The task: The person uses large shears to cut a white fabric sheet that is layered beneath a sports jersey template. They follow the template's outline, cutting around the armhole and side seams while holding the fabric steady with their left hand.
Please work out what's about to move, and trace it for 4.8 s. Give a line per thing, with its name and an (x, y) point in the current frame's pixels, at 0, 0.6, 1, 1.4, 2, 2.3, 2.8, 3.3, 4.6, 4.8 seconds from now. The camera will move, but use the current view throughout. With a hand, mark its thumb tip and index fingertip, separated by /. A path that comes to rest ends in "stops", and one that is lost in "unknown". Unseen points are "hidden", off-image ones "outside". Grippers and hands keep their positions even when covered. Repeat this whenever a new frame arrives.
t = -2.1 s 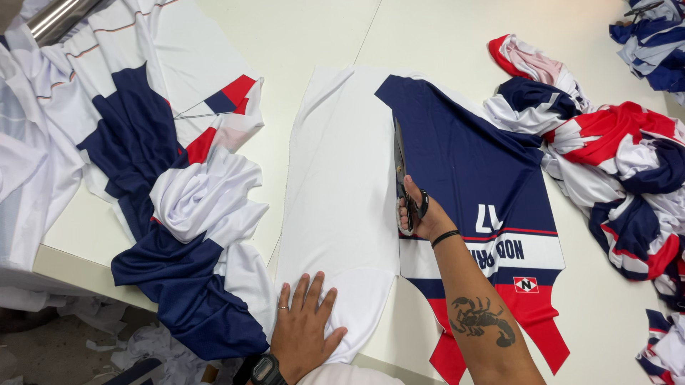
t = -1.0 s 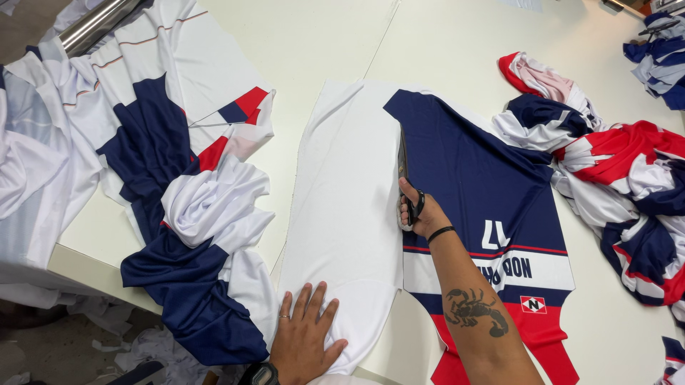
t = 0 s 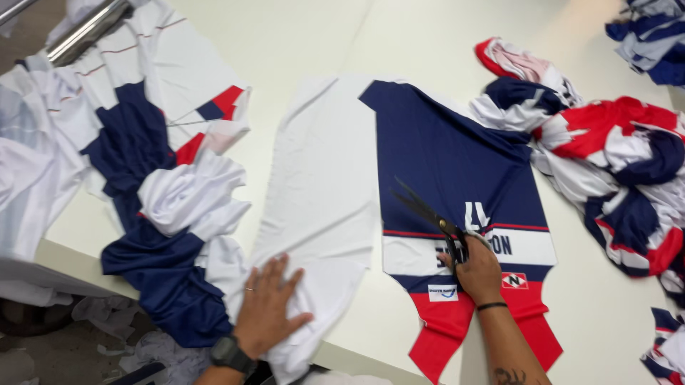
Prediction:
large black-handled shears: (444, 227) (493, 309) (461, 307) (435, 289) (410, 258) (409, 260) (401, 267) (400, 271) (420, 288) (451, 315)
navy, white and red jersey panel: (460, 198) (478, 256) (469, 250) (469, 250) (469, 250) (469, 250) (469, 250) (469, 250) (469, 250) (472, 268)
white fabric piece: (316, 214) (304, 235) (319, 252) (300, 254) (294, 252) (293, 252) (288, 252) (289, 253) (292, 266) (289, 280)
left hand: (307, 321)/(300, 271) (306, 270)/(290, 237) (337, 271)/(314, 246) (334, 268)/(297, 240) (329, 272)/(293, 243) (329, 272)/(292, 244) (326, 272)/(289, 244) (326, 273)/(289, 244) (346, 285)/(311, 252) (349, 288)/(337, 276)
right hand: (439, 259)/(465, 243) (492, 358)/(514, 330) (482, 349)/(480, 345) (452, 313)/(463, 320) (429, 274)/(440, 284) (425, 276)/(437, 286) (415, 283)/(431, 296) (413, 286)/(428, 300) (430, 321)/(444, 309) (460, 350)/(477, 319)

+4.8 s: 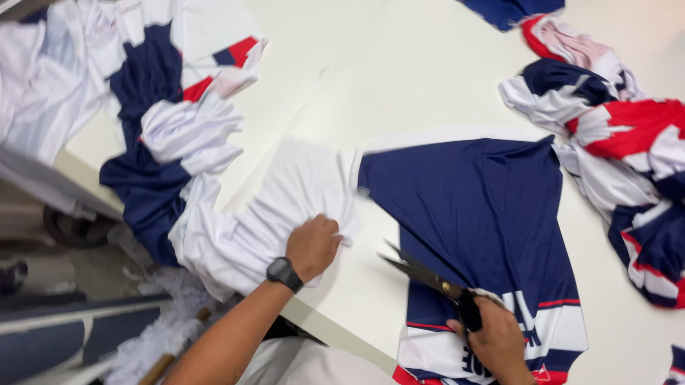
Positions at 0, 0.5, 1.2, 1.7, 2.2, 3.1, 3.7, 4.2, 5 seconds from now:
large black-handled shears: (445, 287) (440, 274) (455, 242) (484, 253) (385, 287) (380, 184) (380, 189) (302, 328) (309, 290)
navy, white and red jersey panel: (482, 246) (480, 231) (472, 225) (471, 220) (471, 224) (473, 246) (469, 242) stops
white fabric piece: (289, 219) (270, 227) (293, 212) (280, 223) (279, 229) (251, 248) (260, 239) (269, 229) (269, 228)
left hand: (344, 238)/(335, 225) (301, 213)/(308, 191) (360, 149)/(356, 127) (306, 184)/(317, 165) (299, 220)/(306, 202) (290, 243)/(309, 210) (334, 207)/(344, 189) (333, 207)/(353, 167) (318, 200)/(332, 174)
right hand: (446, 322)/(472, 297) (427, 306)/(467, 298) (433, 266)/(470, 271) (456, 280)/(495, 290) (359, 324)/(367, 325) (362, 225)/(397, 215) (346, 230)/(380, 228) (273, 360)/(271, 369) (290, 311)/(288, 329)

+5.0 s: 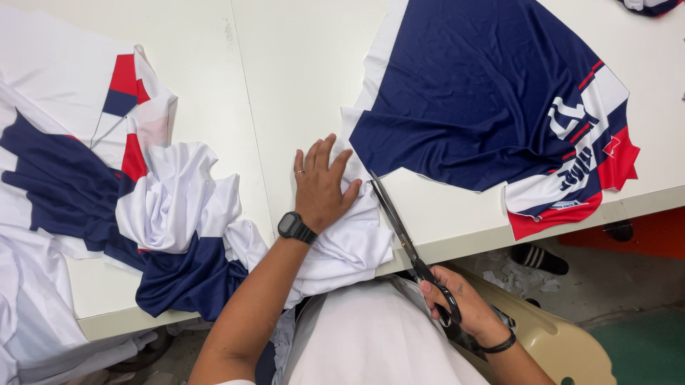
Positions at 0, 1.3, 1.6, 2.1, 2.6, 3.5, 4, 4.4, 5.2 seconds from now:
large black-handled shears: (414, 255) (407, 244) (399, 234) (396, 229) (395, 225) (391, 223) (383, 205) (384, 204) (374, 192)
left hand: (358, 185)/(350, 154) (355, 201)/(355, 187) (354, 202)/(354, 187) (353, 201)/(352, 189) (354, 202)/(351, 190) (354, 202)/(350, 192) (353, 201)/(350, 192) (354, 201)/(350, 191) (351, 195)/(345, 186)
right hand: (420, 281)/(425, 292) (413, 266)/(424, 282) (406, 254)/(416, 271) (402, 251)/(413, 268) (406, 243)/(412, 263) (400, 243)/(409, 261) (393, 221)/(400, 241) (392, 220)/(399, 239) (388, 209)/(396, 229)

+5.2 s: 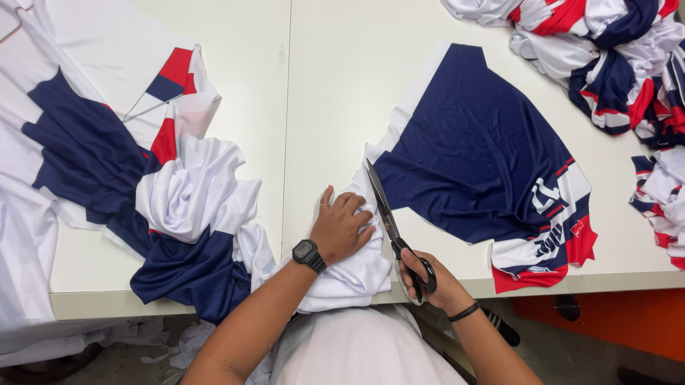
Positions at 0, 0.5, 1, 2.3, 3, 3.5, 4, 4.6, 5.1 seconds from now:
large black-handled shears: (393, 231) (385, 221) (415, 224) (555, 212) (541, 125) (522, 129) (535, 129) (553, 129) (516, 239)
navy, white and red jersey panel: (488, 168) (488, 168) (488, 168) (469, 190) (472, 168) (448, 155) (437, 146) (456, 146) (464, 135)
white fabric piece: (353, 265) (349, 266) (360, 289) hidden hidden hidden hidden hidden hidden
left hand: (372, 228)/(369, 219) (375, 237)/(364, 220) (402, 266)/(379, 251) (419, 365)/(410, 369) (402, 184)/(378, 165) (403, 214)/(376, 216) (364, 113)/(341, 97) (418, 220)/(396, 197) (424, 272)/(413, 253)
right hand: (404, 249)/(404, 270) (391, 236)/(394, 255) (425, 225)/(425, 248) (543, 251)/(555, 235) (545, 166)/(560, 155) (533, 137)/(543, 129) unknown

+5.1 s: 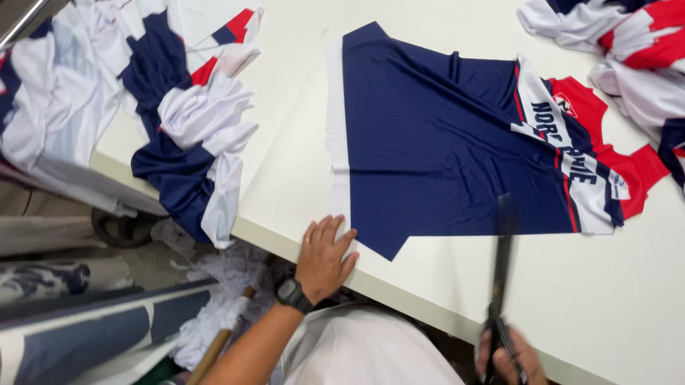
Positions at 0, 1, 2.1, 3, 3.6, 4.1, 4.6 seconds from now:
large black-handled shears: (498, 294) (374, 338) (364, 322) (361, 311) (362, 314) (359, 313) (355, 295)
navy, white and red jersey panel: (471, 144) (484, 165) stops
left hand: (356, 258)/(354, 235) (338, 226)/(340, 217) (335, 226)/(337, 218) stops
right hand: (498, 349)/(488, 337) (372, 372)/outside (356, 352)/(361, 373) (354, 339)/(359, 364) (351, 344)/(360, 366) (346, 343)/(357, 365) (347, 321)/(353, 345)

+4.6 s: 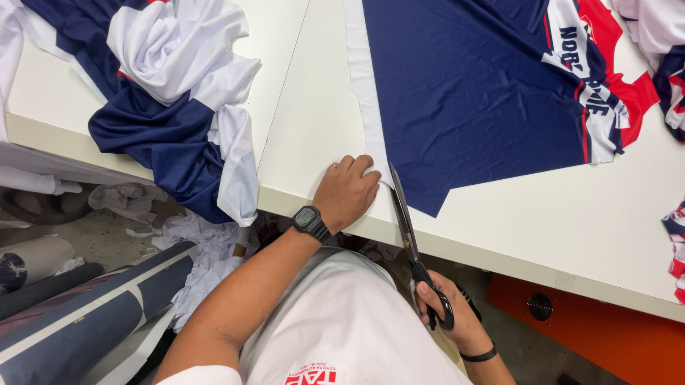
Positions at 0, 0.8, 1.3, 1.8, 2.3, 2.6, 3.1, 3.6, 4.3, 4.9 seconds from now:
large black-handled shears: (412, 250) (406, 248) (399, 232) (398, 226) (395, 205) (393, 195) (395, 191) (392, 189) (390, 165) (389, 159)
left hand: (376, 187)/(377, 178) (375, 186)/(375, 178) (373, 186)/(373, 177) (373, 184)/(373, 175) (373, 180)/(372, 174) (372, 179)/(371, 172) (371, 179)/(372, 170) (372, 149)/(369, 136) (366, 129)/(359, 107) (367, 127)/(360, 105)
right hand: (417, 279)/(418, 296) (405, 277)/(410, 295) (400, 258)/(399, 275) (397, 252)/(399, 269) (397, 230)/(398, 252) (399, 219)/(396, 241) (396, 216)/(395, 237) (396, 210)/(395, 233) (394, 187)/(394, 213) (390, 181)/(392, 207)

